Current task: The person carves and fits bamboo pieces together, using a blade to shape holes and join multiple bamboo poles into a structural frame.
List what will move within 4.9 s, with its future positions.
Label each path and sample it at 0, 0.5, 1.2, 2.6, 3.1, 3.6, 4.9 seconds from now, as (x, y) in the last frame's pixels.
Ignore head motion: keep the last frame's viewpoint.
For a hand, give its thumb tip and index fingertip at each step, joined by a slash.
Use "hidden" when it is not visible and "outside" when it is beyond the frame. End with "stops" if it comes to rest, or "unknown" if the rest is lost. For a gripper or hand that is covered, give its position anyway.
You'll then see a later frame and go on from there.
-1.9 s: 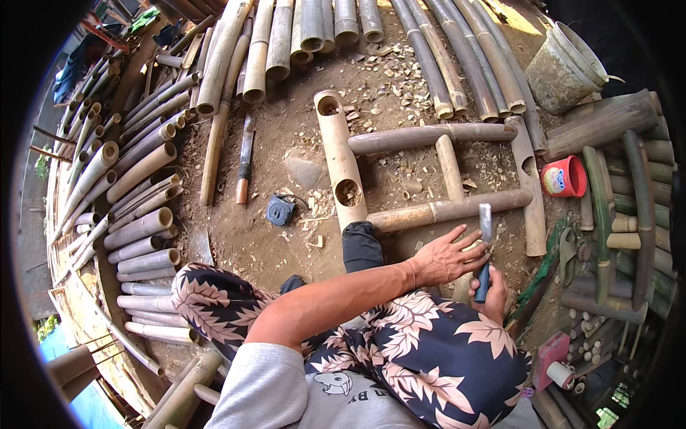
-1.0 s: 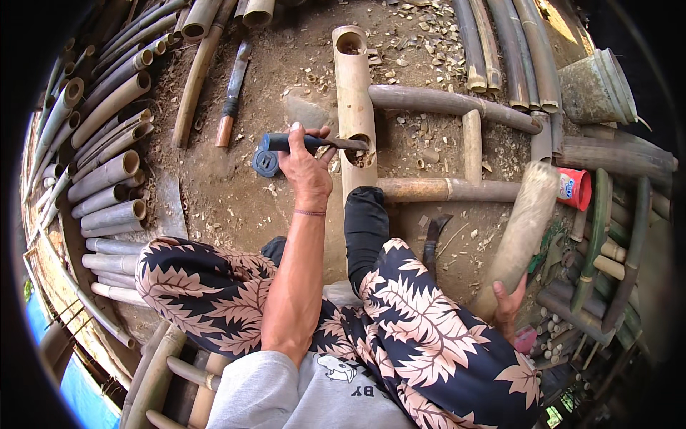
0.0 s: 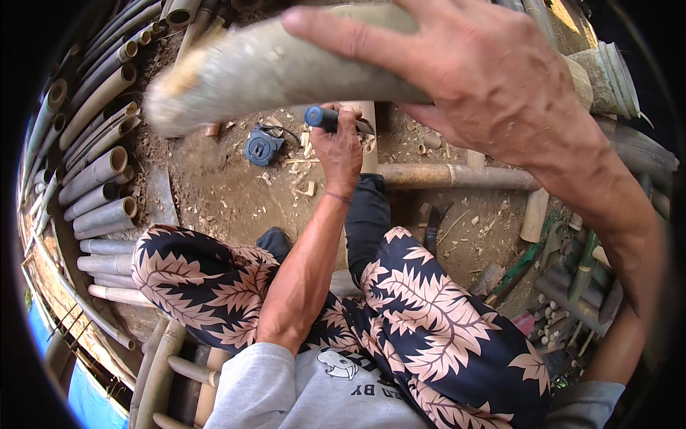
blue-handled chisel: (330, 120) (342, 109) (349, 123) (356, 136) (403, 136) (336, 94) (411, 103)
thick wooden club mallet: (343, 62) (393, 57) (470, 87) (391, 109) (472, 102) (532, 118) (514, 166)
left hand: (347, 108)/(348, 110) (367, 108)/(362, 111) (367, 118)/(363, 119) (379, 124)/(374, 120) (410, 170)/(414, 147) (371, 90)/(363, 99) (405, 118)/(416, 89)
right hand: (403, 89)/(297, 29) (403, 115)/outside (453, 147)/(511, 54) (451, 148)/(399, 76) (454, 185)/(511, 89) (510, 172)/(554, 92) (503, 180)/(516, 145)

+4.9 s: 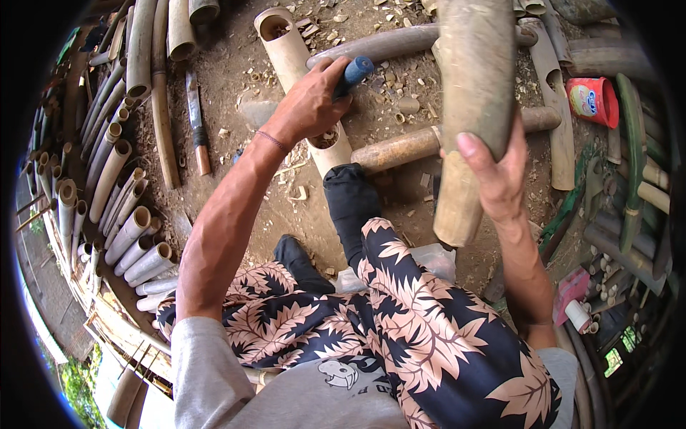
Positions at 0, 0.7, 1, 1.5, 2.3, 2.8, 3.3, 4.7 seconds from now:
blue-handled chisel: (349, 79) (299, 97) (283, 94) (326, 136) (329, 83) (312, 110) (297, 80) (219, 139)
thick wooden club mallet: (474, 113) (403, 73) (315, 57) (409, 71) (445, 89) (353, 102) (448, 132) hidden
left hand: (349, 98)/(349, 62) (314, 109)/(309, 87) (302, 105)/(300, 86) (332, 137)/(333, 115) (342, 95)/(335, 67) (327, 113)/(322, 86) (335, 89)/(319, 64) (308, 47)/(261, 44)
right hand: (460, 138)/(481, 80) (377, 133)/outside (332, 139)/(359, 9) (391, 99)/(428, 0) (422, 101)/(442, 28) (363, 151)/(388, 52) (470, 149)/(502, 113) outside/(476, 7)

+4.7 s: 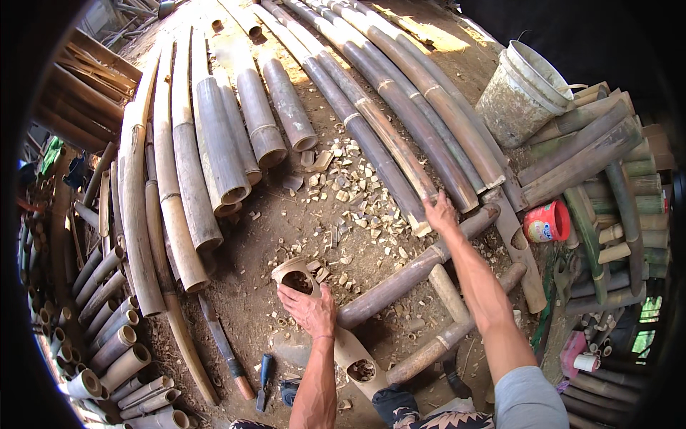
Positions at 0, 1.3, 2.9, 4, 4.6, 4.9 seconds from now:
long brown bamboo pole: (427, 86) (420, 98) (547, 248) outside hidden hidden
left hand: (322, 286)/(278, 286) (319, 288)/(276, 285) outside outside outside/(420, 420) (625, 371)/(616, 290)
right hand: (423, 196)/(443, 191) (444, 196)/(470, 174) (375, 380)/(364, 351) outside unknown

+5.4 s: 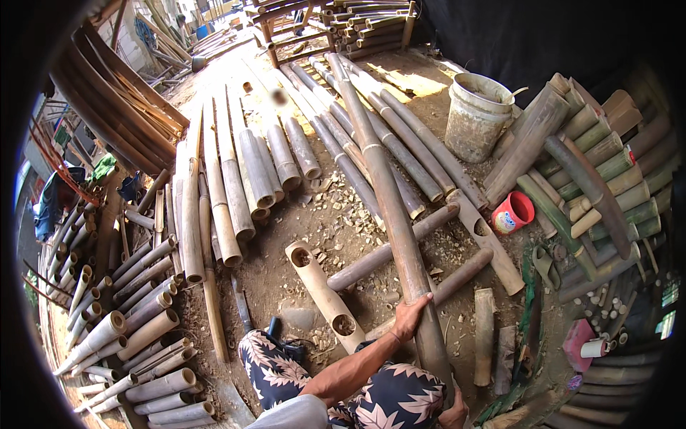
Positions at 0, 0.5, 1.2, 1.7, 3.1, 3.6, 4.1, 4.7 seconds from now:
long brown bamboo pole: (384, 188) (381, 179) (397, 180) stops
curved carving knife with dark handle: hidden (431, 349) (429, 347) (435, 327) (347, 337) (342, 327) (352, 331) (349, 324)
left hand: (429, 293)/(424, 295) (376, 277)/(370, 272) (363, 341)/(345, 345) (360, 355)/(340, 348) (356, 345)/(364, 360) (356, 336)/(368, 342) (365, 340)/(379, 339) (364, 333)/(377, 336)
right hand: (426, 406)/(455, 382) (407, 297)/(430, 279) (431, 363)/(446, 346) (449, 343)/(451, 326) (364, 358)/(363, 351) (365, 345)/(361, 336) (385, 344)/(381, 337) (377, 339)/(377, 333)

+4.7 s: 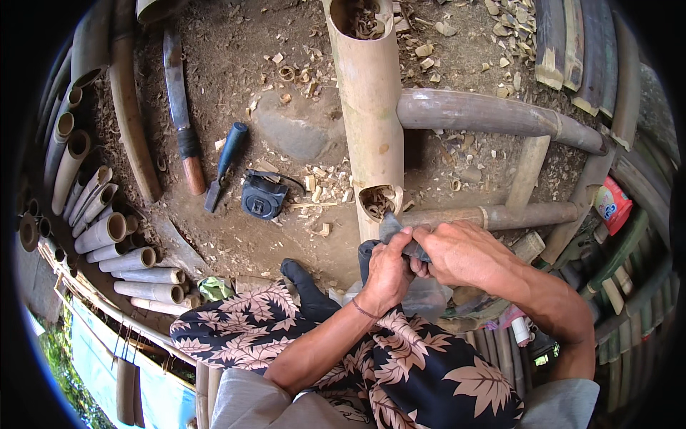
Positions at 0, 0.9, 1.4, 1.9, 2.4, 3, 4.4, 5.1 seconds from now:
curved carving knife with dark handle: (405, 241) (389, 232) (401, 206) (419, 161) (410, 253) (347, 250) (344, 250) (361, 257)
left hand: (407, 225)/(423, 241) (393, 224)/(395, 251) (399, 190)/(410, 214) (363, 185)/(376, 184) (392, 309)/(388, 258) (305, 276)/(310, 251) (299, 270)/(307, 247) (328, 289)/(331, 263)
right hand: (426, 266)/(428, 244) (397, 261)/(399, 231) (424, 230)/(423, 217) (395, 203)/(386, 191) (401, 249)/(397, 246) (354, 245)/(341, 241) (356, 239)/(337, 238) (365, 241)/(354, 248)

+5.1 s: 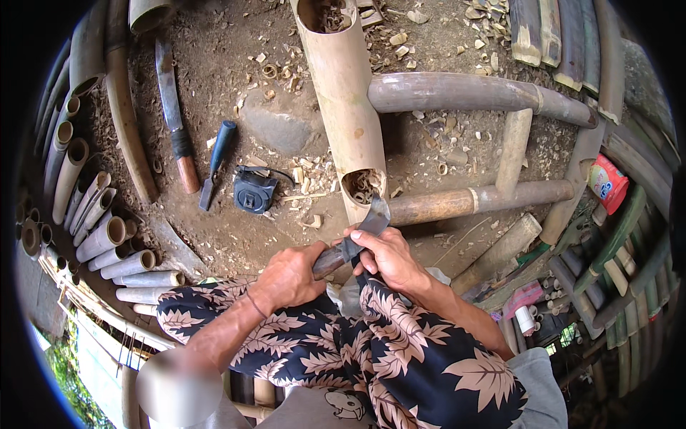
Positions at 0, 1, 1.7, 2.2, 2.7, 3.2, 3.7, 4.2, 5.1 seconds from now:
curved carving knife with dark handle: (352, 246) (338, 238) (327, 222) (386, 230) (341, 237) (345, 237) (388, 225) (336, 199) (423, 221)
left hand: (321, 279)/(322, 254) (306, 259)/(308, 244) (282, 233)/(285, 221) (384, 276)/(371, 238) (296, 259)/(303, 236) (305, 263)/(308, 242) (392, 275)/(377, 246) (299, 212)/(289, 203) (414, 267)/(385, 246)
right hand: (354, 229)/(344, 237) (345, 229)/(334, 233) (345, 213)/(325, 216) (374, 223)/(373, 222) (346, 227)/(329, 231) (349, 226)/(336, 229) (382, 224)/(381, 230) (349, 183)/(328, 185) (415, 242)/(415, 206)

